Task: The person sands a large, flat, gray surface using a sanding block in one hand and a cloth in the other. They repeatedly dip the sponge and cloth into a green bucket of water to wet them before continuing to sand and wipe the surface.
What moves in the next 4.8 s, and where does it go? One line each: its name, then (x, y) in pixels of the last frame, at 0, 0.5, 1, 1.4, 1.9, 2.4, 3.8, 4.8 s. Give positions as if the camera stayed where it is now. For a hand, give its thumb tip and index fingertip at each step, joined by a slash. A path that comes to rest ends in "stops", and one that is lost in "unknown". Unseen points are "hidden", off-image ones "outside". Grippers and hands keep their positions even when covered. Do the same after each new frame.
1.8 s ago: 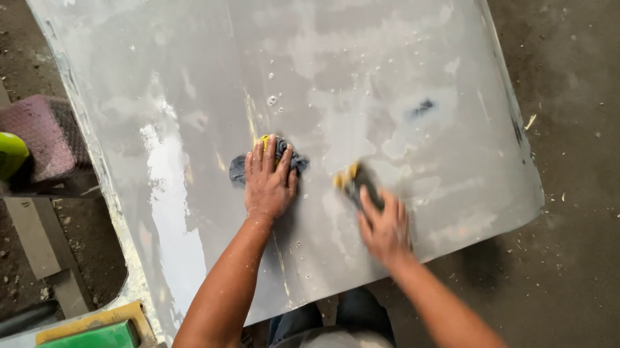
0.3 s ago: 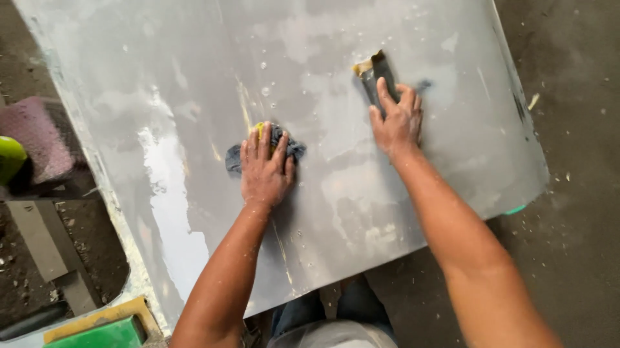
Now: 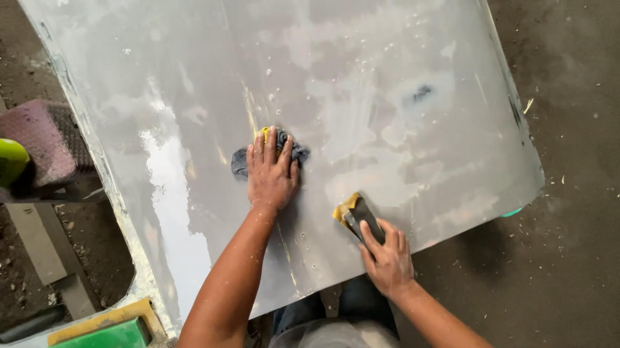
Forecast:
dark sanding block with yellow end: (370, 230) (357, 192) (341, 137) (358, 218) (364, 231) (355, 155) (393, 220) (368, 111)
right hand: (363, 246)/(362, 221) (349, 208)/(345, 181) (331, 151)/(328, 123) (351, 229)/(344, 208) (356, 247)/(351, 222) (345, 164)/(340, 136) (382, 233)/(387, 207) (354, 124)/(358, 94)

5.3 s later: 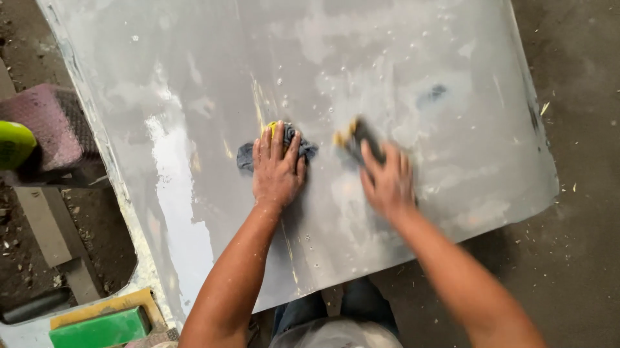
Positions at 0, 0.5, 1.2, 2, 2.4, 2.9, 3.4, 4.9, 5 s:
dark sanding block with yellow end: (375, 161) (369, 229) (369, 218) (337, 130) (364, 238) (379, 145) (461, 189) (485, 202) (486, 206)
gray and yellow cloth: (276, 149) (275, 148) (276, 149) (272, 148) (269, 148) (272, 146) (400, 163) (387, 121) (423, 143)
left hand: (301, 160)/(296, 133) (300, 159)/(295, 131) (301, 161)/(296, 133) (297, 159)/(291, 134) (294, 156)/(286, 131) (294, 154)/(288, 128) (432, 192)/(434, 163) (415, 137)/(408, 106) (449, 164)/(449, 133)
right hand: (363, 172)/(363, 144) (360, 242)/(355, 217) (360, 227)/(354, 204) (326, 142)/(323, 112) (355, 244)/(350, 219) (366, 157)/(368, 125) (440, 192)/(465, 171) (477, 197)/(503, 181) (481, 197)/(504, 183)

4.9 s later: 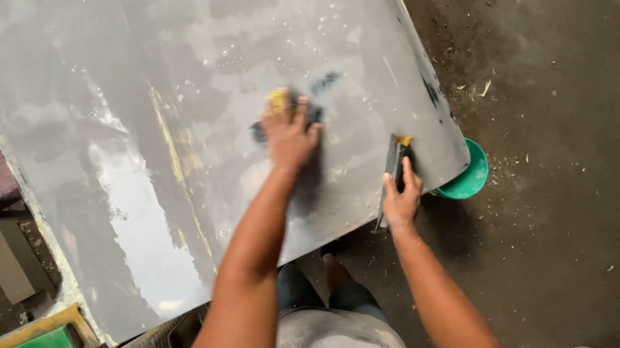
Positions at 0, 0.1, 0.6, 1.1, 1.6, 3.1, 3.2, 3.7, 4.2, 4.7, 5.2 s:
dark sanding block with yellow end: (393, 182) (396, 185) (335, 220) (296, 245) (304, 241) (403, 142) (402, 141) (422, 145) (413, 142) (427, 146) (364, 175)
gray and yellow cloth: (287, 116) (324, 133) (248, 241) (202, 205) (179, 147) (220, 134) (200, 102) (372, 149) (195, 70) (386, 116) (285, 200)
left hand: (317, 127)/(303, 100) (351, 149)/(345, 120) (255, 262)/(270, 238) (220, 209)/(204, 205) (191, 142)/(171, 148) (243, 136)/(215, 114) (227, 101)/(196, 82) (389, 170)/(394, 143) (221, 65)/(187, 49) (402, 139)/(412, 111) (304, 219)/(304, 192)
right hand: (386, 178)/(406, 159) (389, 177)/(409, 161) (328, 213)/(350, 197) (293, 231)/(309, 213) (301, 230)/(317, 213) (391, 146)/(410, 122) (389, 146)/(407, 122) (414, 141)/(432, 124) (403, 141)/(422, 125) (423, 140)/(439, 127) (353, 184)/(366, 158)

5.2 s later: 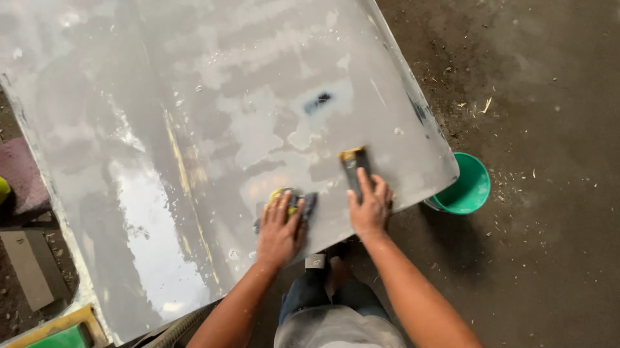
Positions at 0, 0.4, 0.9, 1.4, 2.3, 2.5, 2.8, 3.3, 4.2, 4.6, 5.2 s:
dark sanding block with yellow end: (361, 186) (390, 194) (499, 203) (476, 203) (429, 198) (428, 196) (433, 195) (483, 172) (387, 151) (376, 137) (380, 135)
gray and yellow cloth: (287, 208) (348, 200) (508, 192) (462, 179) (425, 184) (423, 179) (443, 174) (501, 161) (333, 155) (216, 112) (321, 96)
left hand: (304, 225)/(304, 201) (363, 212)/(368, 192) (518, 195)/(514, 183) (468, 184)/(460, 181) (434, 184)/(428, 185) (425, 189)/(421, 191) (443, 186)/(441, 188) (512, 169)/(493, 161) (358, 167)/(345, 145) (239, 117)/(219, 100) (326, 112)/(332, 88)
right hand: (351, 194)/(363, 170) (380, 204)/(393, 180) (516, 196)/(509, 188) (484, 194)/(480, 194) (435, 192)/(432, 194) (436, 193)/(434, 193) (440, 193)/(439, 192) (483, 174)/(469, 171) (377, 153)/(389, 131) (363, 145)/(373, 122) (366, 141)/(377, 120)

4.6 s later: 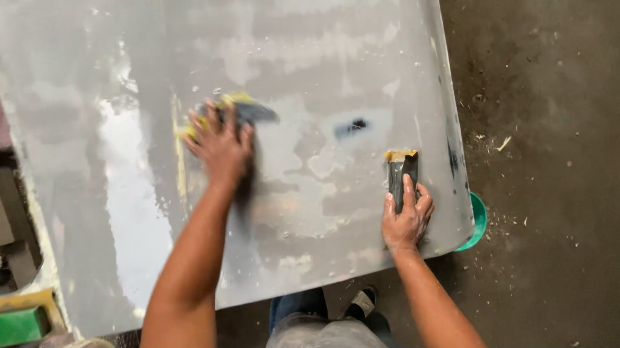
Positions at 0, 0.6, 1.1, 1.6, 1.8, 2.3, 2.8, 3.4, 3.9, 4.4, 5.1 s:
dark sanding block with yellow end: (403, 191) (408, 189) (405, 192) (372, 193) (349, 196) (346, 203) (346, 203) (346, 203) (346, 203) (345, 193) (196, 255)
gray and yellow cloth: (225, 118) (354, 128) (362, 139) (183, 207) (174, 188) (165, 176) (170, 170) (168, 170) (168, 171) (167, 171) (119, 200)
left hand: (251, 129)/(231, 103) (354, 148)/(369, 122) (374, 164)/(379, 138) (209, 216)/(193, 194) (197, 197)/(176, 177) (188, 195)/(179, 167) (189, 192)/(182, 166) (187, 193)/(179, 167) (186, 193)/(178, 166) (187, 193)/(180, 166) (130, 221)/(131, 198)
right hand: (387, 198)/(406, 177) (390, 194)/(411, 175) (389, 195)/(410, 176) (358, 201)/(374, 176) (321, 214)/(344, 184) (248, 183)/(274, 145) (259, 246)/(281, 214) (271, 215)/(301, 184) (263, 174)/(299, 140) (321, 208)/(362, 187) (184, 271)/(197, 244)

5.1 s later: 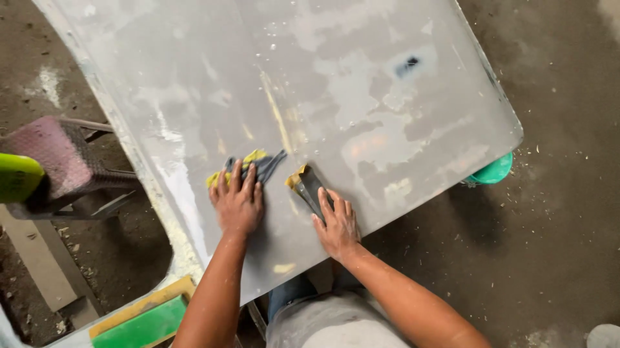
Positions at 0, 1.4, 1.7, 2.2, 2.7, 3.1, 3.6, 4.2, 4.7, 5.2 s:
dark sanding block with yellow end: (320, 201) (253, 188) (241, 171) (206, 160) (129, 52) (188, 132) (187, 110) (139, 66) (135, 20) (173, 78)
gray and yellow cloth: (246, 169) (180, 179) (181, 183) (196, 196) (196, 192) (199, 174) (163, 136) (176, 145) (179, 145) (158, 119)
left hand: (259, 185)/(254, 166) (190, 192)/(177, 177) (196, 195)/(187, 182) (221, 205)/(214, 188) (213, 206)/(207, 187) (213, 189)/(212, 172) (187, 142)/(183, 125) (190, 156)/(184, 140) (194, 157)/(189, 141) (174, 131)/(169, 115)
right hand: (315, 217)/(320, 189) (256, 204)/(239, 183) (247, 188)/(227, 165) (213, 176)/(186, 155) (129, 69)/(103, 40) (192, 147)/(167, 130) (189, 124)/(164, 102) (140, 79)/(112, 58) (134, 37)/(111, 13) (173, 92)/(154, 69)

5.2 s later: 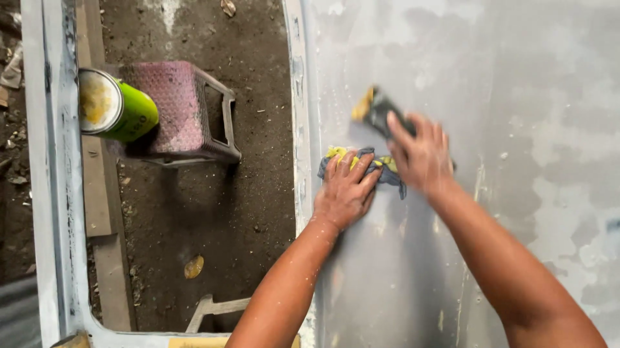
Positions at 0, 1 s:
dark sanding block with yellow end: (402, 133) (364, 86)
right hand: (391, 147)/(391, 117) (354, 99)/(350, 69)

